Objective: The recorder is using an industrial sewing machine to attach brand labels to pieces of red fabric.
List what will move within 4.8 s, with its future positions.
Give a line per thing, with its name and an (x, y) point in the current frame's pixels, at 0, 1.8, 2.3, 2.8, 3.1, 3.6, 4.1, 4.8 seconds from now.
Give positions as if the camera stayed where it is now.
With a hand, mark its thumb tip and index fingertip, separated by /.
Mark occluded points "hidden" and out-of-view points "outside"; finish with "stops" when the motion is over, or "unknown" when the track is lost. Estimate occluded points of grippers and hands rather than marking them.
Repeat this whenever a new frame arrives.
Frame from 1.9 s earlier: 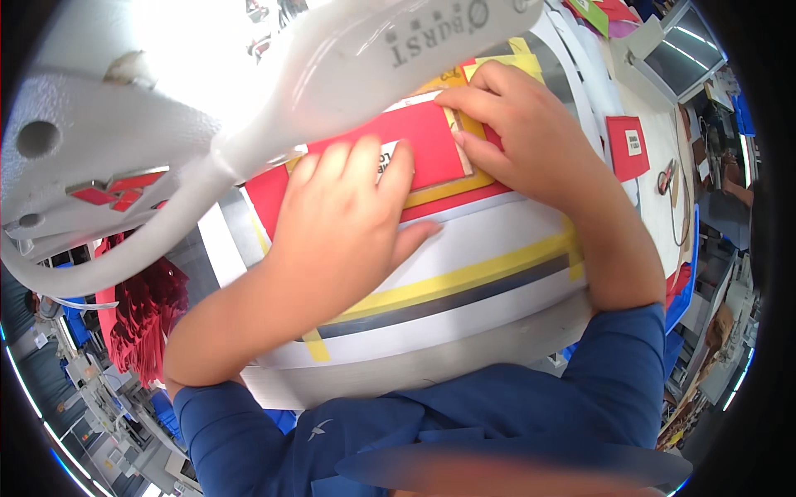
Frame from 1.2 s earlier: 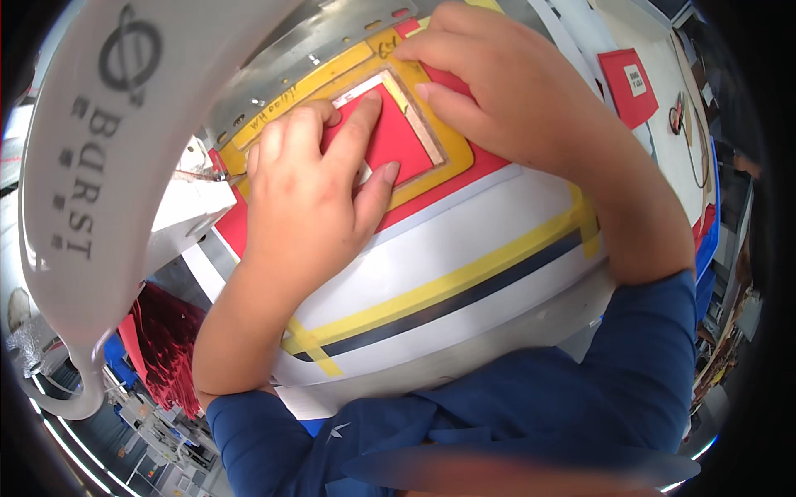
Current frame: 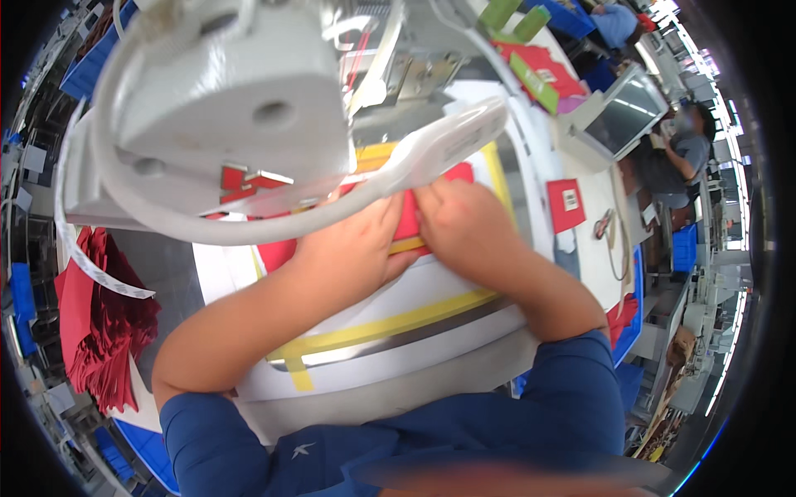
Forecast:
red fabric patch with white brand label: (398, 216) (372, 220) (340, 220) (303, 228) (280, 234) (301, 230) (294, 237) (295, 236)
red fabric panel: (408, 251) (385, 261) (353, 264) (317, 273) (298, 279) (310, 276) (314, 275) (301, 281)
left hand: (407, 253)/(399, 189) (371, 282)/(358, 219) (336, 287)/(325, 221) (298, 296)/(287, 227) (284, 300)/(271, 228) (302, 247)/(303, 200) (304, 251)/(305, 200) (298, 255)/(302, 202)
right hand: (429, 218)/(420, 184) (423, 211)/(425, 202) (408, 215)/(395, 185) (377, 226)/(361, 190) (361, 232)/(344, 193) (340, 288)/(341, 247) (360, 334)/(366, 308) (358, 309)/(361, 293)

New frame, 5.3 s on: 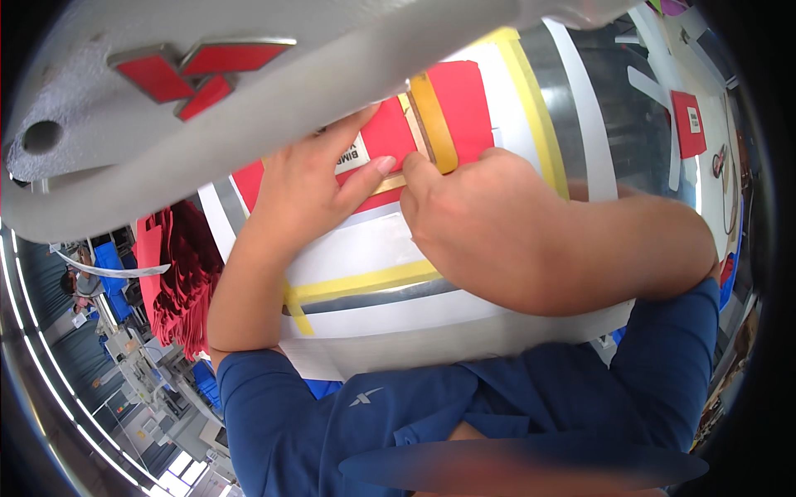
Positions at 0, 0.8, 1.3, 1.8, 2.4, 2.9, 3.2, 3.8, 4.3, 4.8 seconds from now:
red fabric patch with white brand label: (371, 142) (364, 73) (361, 70) (383, 84) (389, 74) (424, 58) (388, 66) (249, 199) (218, 259) (265, 344)
red fabric panel: (383, 199) (414, 77) (416, 70) (431, 81) (388, 97) (423, 90) (348, 115) (264, 163) (236, 233) (221, 376)
left hand: (375, 164)/(374, 102) (348, 109)/(343, 61) (335, 104)/(337, 55) (346, 107)/(340, 72) (262, 97)/(257, 89) (320, 100)/(312, 79) (269, 123)/(267, 105) (267, 214)/(260, 199) (189, 259)/(187, 235) (202, 393)/(195, 380)
right hand: (470, 228)/(456, 210) (446, 212)/(406, 151) (456, 225)/(416, 159) (477, 214)/(435, 154) (451, 227)/(422, 190) (417, 227)/(393, 184) (417, 251)/(407, 191) (439, 249)/(439, 198) (436, 247)/(438, 203) (461, 216)/(449, 177)

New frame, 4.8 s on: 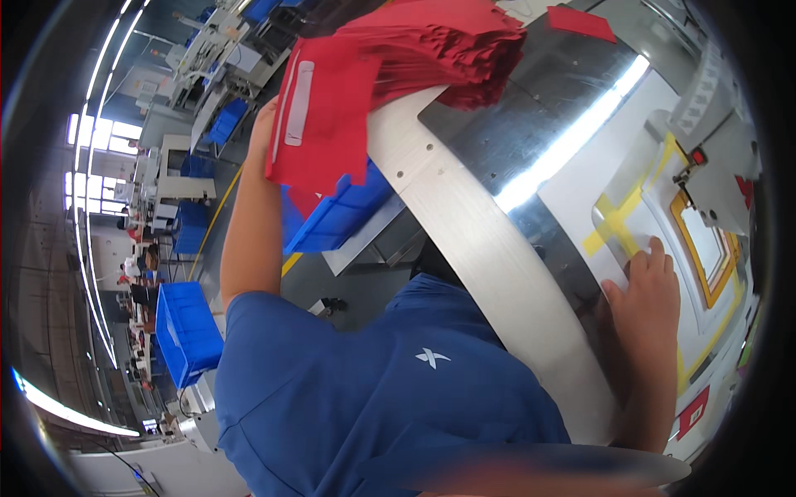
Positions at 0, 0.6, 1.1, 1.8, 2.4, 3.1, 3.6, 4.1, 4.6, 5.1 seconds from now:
red fabric patch with white brand label: (393, 155) (319, 189) hidden hidden hidden hidden hidden hidden hidden hidden
red fabric panel: (323, 118) (328, 173) hidden hidden hidden hidden hidden hidden hidden hidden
small red fabric piece with label: (693, 413) (693, 413) (693, 413) (685, 416) (676, 430) (691, 430) (677, 450) stops
left hand: (291, 102)/(300, 91) (294, 150)/(292, 150) (536, 113)/(547, 97) (640, 299)/(665, 300) (637, 297)/(660, 298) (637, 293)/(659, 294) (638, 297)/(659, 300) (588, 339)/(628, 350) (606, 339)/(650, 310) (612, 330)/(663, 302)
right hand: (613, 288)/(637, 268) (619, 285)/(645, 269) (645, 328)/(662, 324) (687, 428)/(699, 418) (688, 440)/(694, 428) (686, 419)/(680, 423) unknown

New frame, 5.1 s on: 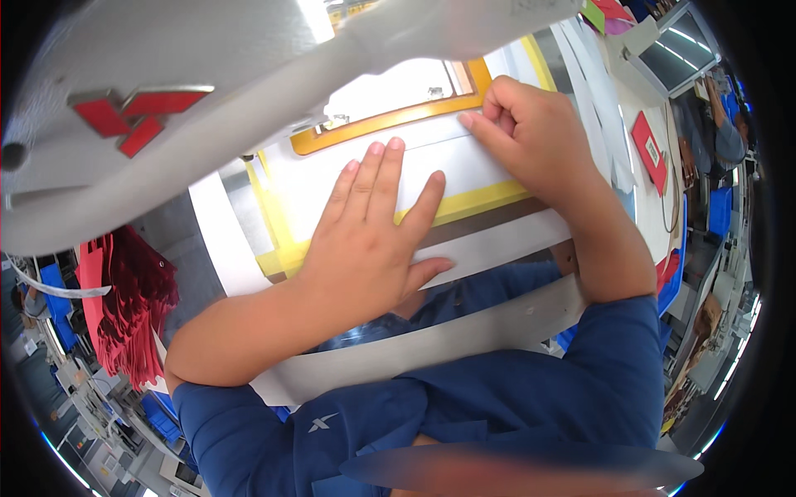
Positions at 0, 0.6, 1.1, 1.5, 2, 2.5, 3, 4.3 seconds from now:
red fabric panel: hidden hidden hidden hidden hidden hidden (90, 297) (186, 207)
yellow rectangular clamp frame: (388, 121) (388, 121) (400, 118) (400, 117) (392, 119) (383, 122) (374, 113) (396, 114)
left hand: (440, 267)/(443, 181) (443, 242)/(438, 152) (432, 246)/(436, 154) (435, 244)/(438, 150) (434, 248)/(436, 153) (392, 251)/(378, 167) (165, 292)/(140, 275) (260, 249)/(251, 214)
right hand: (471, 121)/(494, 120) (463, 153)/(485, 159) (468, 143)/(477, 139) (471, 131)/(470, 94) (458, 128)/(457, 96) (435, 134)/(429, 104) (404, 127)/(377, 99) (386, 250)/(360, 217)

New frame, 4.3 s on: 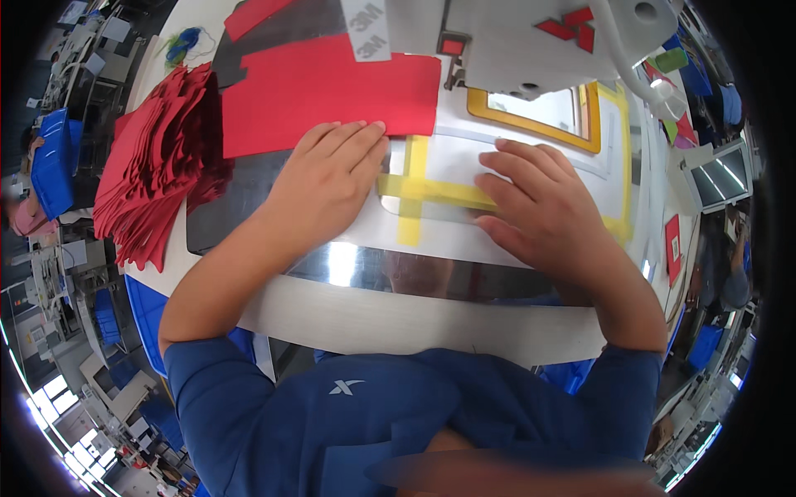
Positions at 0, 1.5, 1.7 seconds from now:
red fabric panel: (330, 97) (371, 98) (390, 97)
left hand: (364, 175)/(379, 139) (330, 206)/(309, 150) (340, 196)/(328, 138)
right hand: (488, 221)/(487, 183) (460, 200)/(476, 160) (481, 199)/(495, 162)

